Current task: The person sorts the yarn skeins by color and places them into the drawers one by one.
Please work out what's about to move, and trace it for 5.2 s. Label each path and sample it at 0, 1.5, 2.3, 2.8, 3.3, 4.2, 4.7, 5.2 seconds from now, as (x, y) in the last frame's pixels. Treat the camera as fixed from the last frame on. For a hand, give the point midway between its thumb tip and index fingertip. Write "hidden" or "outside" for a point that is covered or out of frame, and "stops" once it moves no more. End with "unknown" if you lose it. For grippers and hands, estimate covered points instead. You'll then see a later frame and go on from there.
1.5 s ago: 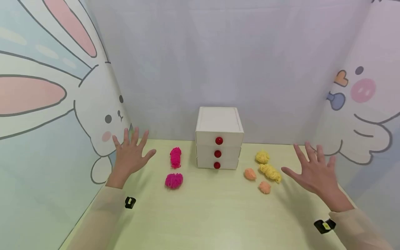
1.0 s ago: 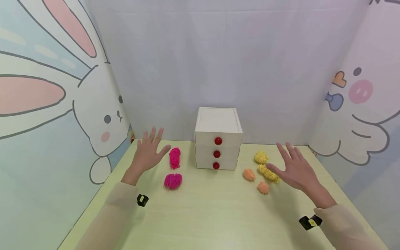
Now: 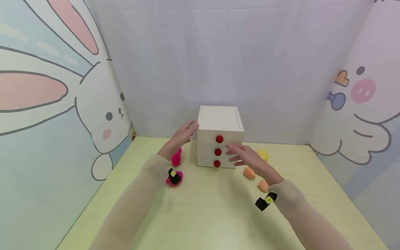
white top drawer with red knob: (219, 138) (220, 138) (220, 140) (220, 144) (220, 148) (221, 152) stops
right hand: (228, 148) (215, 140) (217, 143) (217, 149) (217, 155) (217, 164) (217, 165) (227, 172)

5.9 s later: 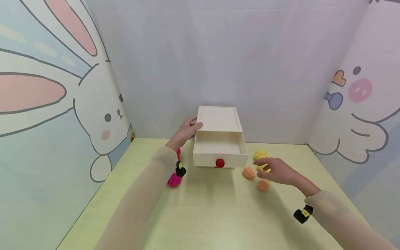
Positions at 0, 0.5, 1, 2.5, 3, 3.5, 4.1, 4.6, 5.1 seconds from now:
small orange yarn skein: (249, 173) (249, 173) (248, 172) (249, 137) (228, 138) (213, 142) (207, 147) stops
right hand: (257, 172) (251, 168) (247, 173) (246, 140) (225, 140) (210, 145) (204, 150) (202, 148) (234, 139)

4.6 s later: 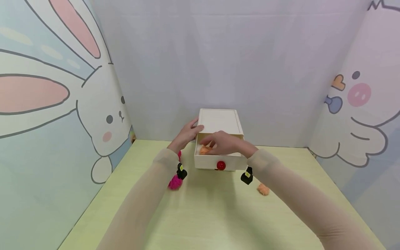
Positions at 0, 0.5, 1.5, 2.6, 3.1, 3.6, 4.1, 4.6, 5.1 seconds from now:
small round orange yarn skein: (263, 189) (263, 189) (263, 189) (268, 183) (269, 163) (255, 145) (234, 143) (226, 151) (225, 152)
right hand: (203, 150) (235, 141) (263, 186) (268, 187) (268, 167) (254, 147) (232, 145) (226, 154) (223, 155)

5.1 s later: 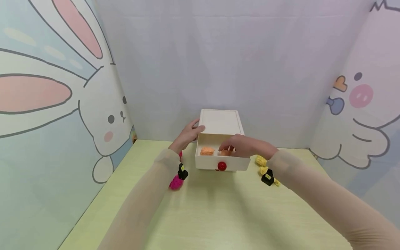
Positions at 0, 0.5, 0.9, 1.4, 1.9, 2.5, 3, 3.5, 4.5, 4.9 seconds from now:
white top drawer with red knob: (222, 157) (222, 157) (222, 157) (222, 157) (222, 157) (222, 157) (221, 155) (221, 151) (221, 141) (221, 141)
right hand: (224, 156) (232, 144) (252, 139) (262, 156) (246, 179) (222, 175) (217, 168) (217, 161) (217, 145) (217, 144)

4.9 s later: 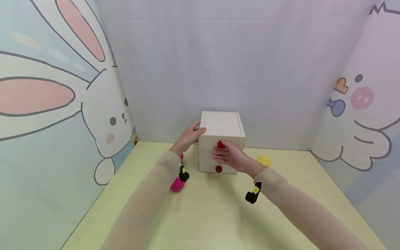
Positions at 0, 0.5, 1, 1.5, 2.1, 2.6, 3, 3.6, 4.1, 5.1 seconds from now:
white middle drawer with red knob: (219, 157) (219, 157) (219, 157) (219, 157) (220, 156) (220, 157) (220, 160) (220, 164) (220, 169) (220, 174)
right hand: (218, 145) (226, 149) (233, 158) (226, 163) (218, 160) (218, 159) (218, 164) (218, 173) (218, 178) (217, 186)

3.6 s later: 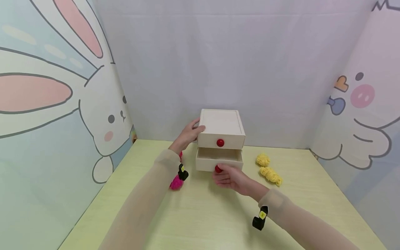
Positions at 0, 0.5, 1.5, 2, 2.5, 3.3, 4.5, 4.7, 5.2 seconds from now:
white middle drawer with red knob: (219, 162) (220, 167) (219, 173) stops
long yellow yarn skein: (271, 176) (271, 176) (271, 176) (271, 176) (271, 176) (270, 173) (268, 178) (265, 175) (250, 160)
right hand: (217, 171) (217, 176) (216, 185) (223, 190) (251, 192) (269, 173) (266, 178) (263, 177) (247, 164)

